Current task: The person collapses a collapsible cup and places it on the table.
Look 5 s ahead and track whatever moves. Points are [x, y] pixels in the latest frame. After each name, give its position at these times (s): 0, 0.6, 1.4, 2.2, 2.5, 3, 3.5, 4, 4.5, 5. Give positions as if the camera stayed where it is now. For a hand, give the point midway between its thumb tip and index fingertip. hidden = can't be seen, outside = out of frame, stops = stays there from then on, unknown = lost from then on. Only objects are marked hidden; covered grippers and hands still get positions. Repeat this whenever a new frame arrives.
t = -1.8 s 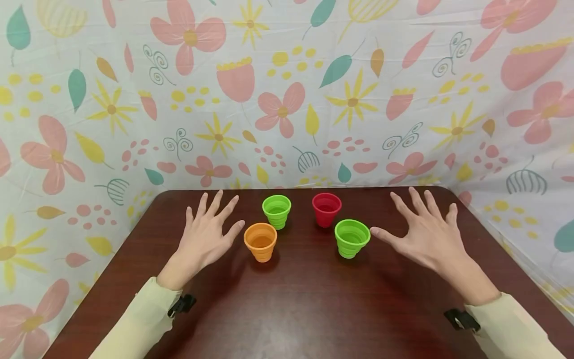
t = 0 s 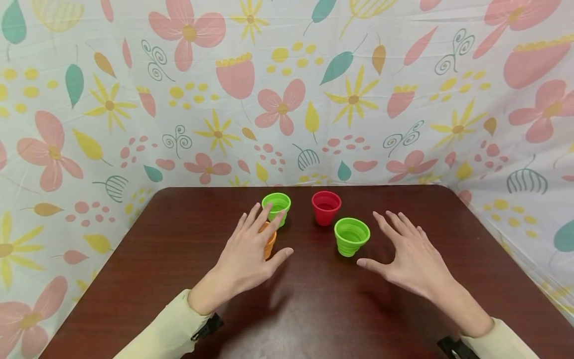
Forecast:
green collapsible cup: [352, 236] [352, 236] [352, 236] [352, 236] [352, 237] [351, 239] [348, 243] [343, 249] stops
left hand: [298, 230] [318, 238] [339, 237] [349, 237] [349, 237] [353, 239] [350, 239] [347, 246] stops
right hand: [375, 235] [371, 237] [369, 234] [366, 234] [365, 235] [365, 237] [362, 243] [359, 248] stops

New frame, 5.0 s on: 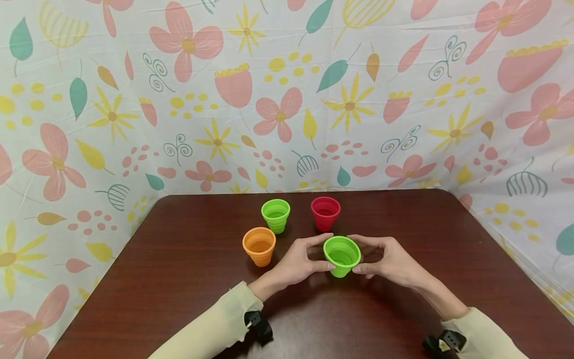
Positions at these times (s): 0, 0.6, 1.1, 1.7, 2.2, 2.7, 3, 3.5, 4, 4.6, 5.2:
green collapsible cup: [342, 255] [339, 256] [334, 256] [327, 257] [324, 258] [322, 262] [322, 264] [322, 269] [320, 270] [318, 265] [316, 264]
left hand: [344, 251] [341, 249] [335, 249] [329, 248] [324, 247] [322, 247] [322, 251] [323, 252] [320, 254] stops
right hand: [358, 253] [355, 253] [352, 254] [345, 253] [342, 252] [340, 252] [340, 252] [342, 254] [339, 259] [340, 266] [337, 256]

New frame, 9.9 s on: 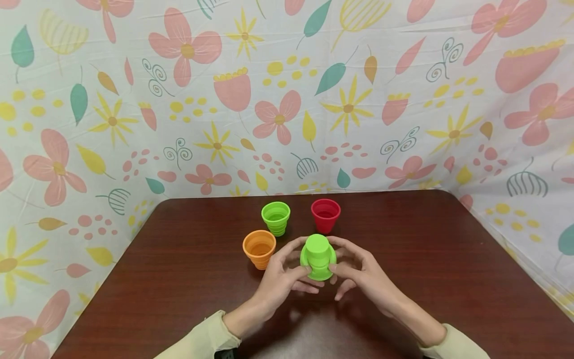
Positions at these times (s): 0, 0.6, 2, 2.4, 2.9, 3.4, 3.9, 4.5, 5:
green collapsible cup: [318, 257] [319, 259] [317, 261] [316, 262] [318, 263] [318, 262] [319, 264] [318, 266] [320, 271]

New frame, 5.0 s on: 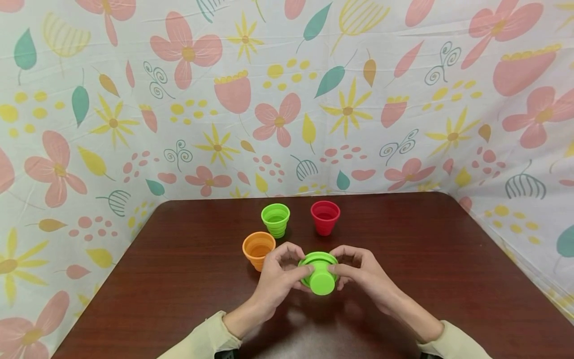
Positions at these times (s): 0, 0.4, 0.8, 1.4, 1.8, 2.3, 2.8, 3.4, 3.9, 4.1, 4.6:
green collapsible cup: [319, 272] [319, 272] [317, 267] [318, 267] [320, 265] [318, 265] [317, 262] stops

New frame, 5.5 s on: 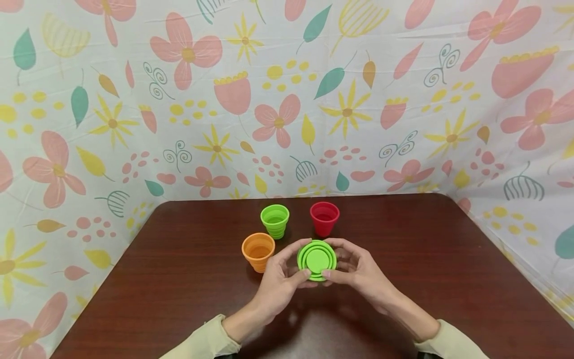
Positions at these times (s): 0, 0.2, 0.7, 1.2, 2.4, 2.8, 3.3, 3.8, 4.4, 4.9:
green collapsible cup: [317, 260] [317, 260] [318, 259] [319, 259] [323, 262] [323, 263] [322, 262] [323, 262] [327, 263] [339, 257]
left hand: [322, 257] [322, 256] [323, 255] [322, 255] [324, 255] [326, 259] [325, 261] [326, 261] [329, 262] [334, 256]
right hand: [330, 259] [331, 259] [332, 257] [334, 256] [339, 265] [340, 267] [334, 260] [334, 261] [338, 262] [351, 255]

